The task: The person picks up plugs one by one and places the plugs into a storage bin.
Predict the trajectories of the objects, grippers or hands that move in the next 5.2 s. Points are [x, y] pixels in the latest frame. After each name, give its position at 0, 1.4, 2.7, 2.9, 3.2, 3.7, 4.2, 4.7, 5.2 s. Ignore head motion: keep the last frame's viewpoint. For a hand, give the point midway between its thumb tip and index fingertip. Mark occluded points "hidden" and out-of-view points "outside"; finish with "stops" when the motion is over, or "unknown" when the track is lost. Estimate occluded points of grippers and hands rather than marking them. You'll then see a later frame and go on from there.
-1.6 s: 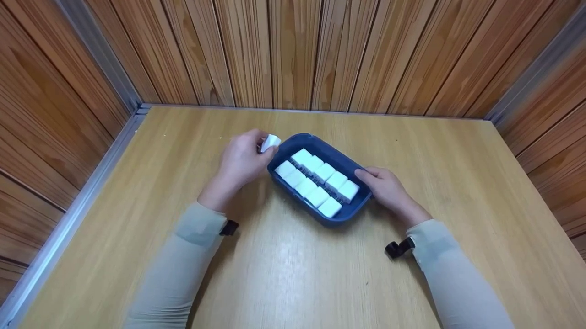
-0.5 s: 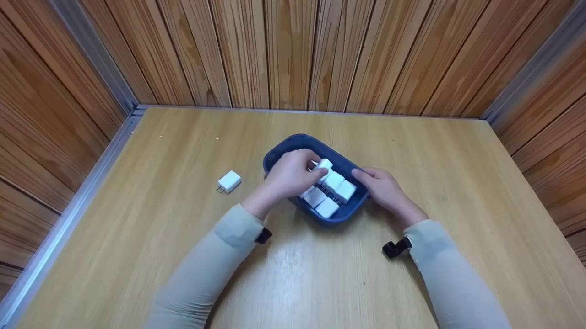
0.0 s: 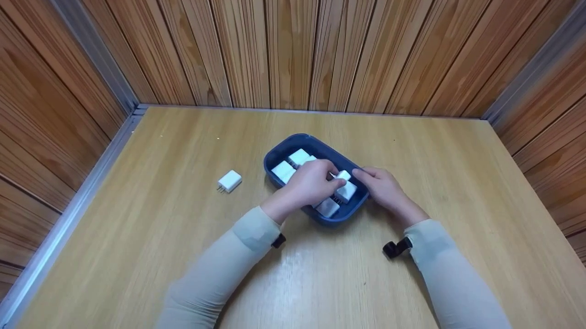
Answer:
white plug adapter: [342, 177] [360, 189] [359, 192] [359, 192] [357, 192] stops
left hand: [347, 179] [364, 195] [362, 192] [362, 192] [361, 190] [341, 173] [297, 156] [258, 158] [243, 167]

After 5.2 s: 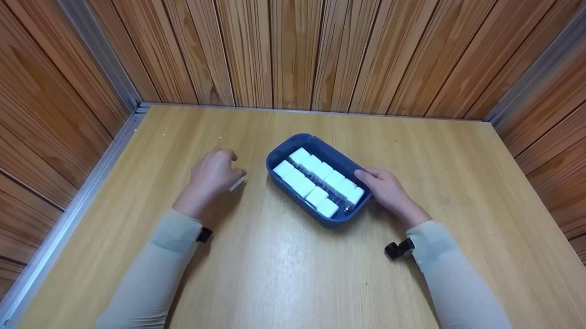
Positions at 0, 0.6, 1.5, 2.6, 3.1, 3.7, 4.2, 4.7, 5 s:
white plug adapter: [236, 184] [238, 175] [238, 175] [244, 163] [256, 158] [268, 159] [284, 162] [302, 168] [313, 177]
left hand: [245, 166] [242, 178] [242, 178] [252, 163] [263, 156] [278, 158] [292, 160] [311, 169] [323, 177]

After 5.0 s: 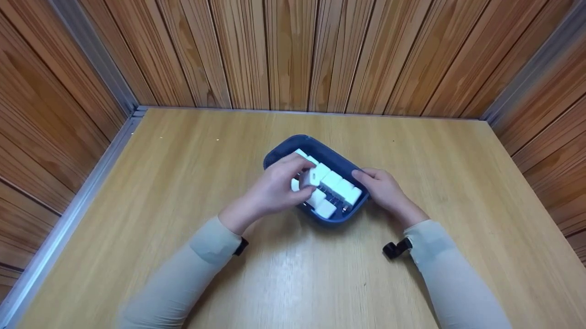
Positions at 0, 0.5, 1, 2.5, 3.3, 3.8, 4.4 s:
white plug adapter: [309, 178] [328, 191] [340, 201] [344, 206] [340, 209] stops
left hand: [321, 178] [338, 193] [347, 202] [352, 207] [348, 208] [343, 210] [342, 218]

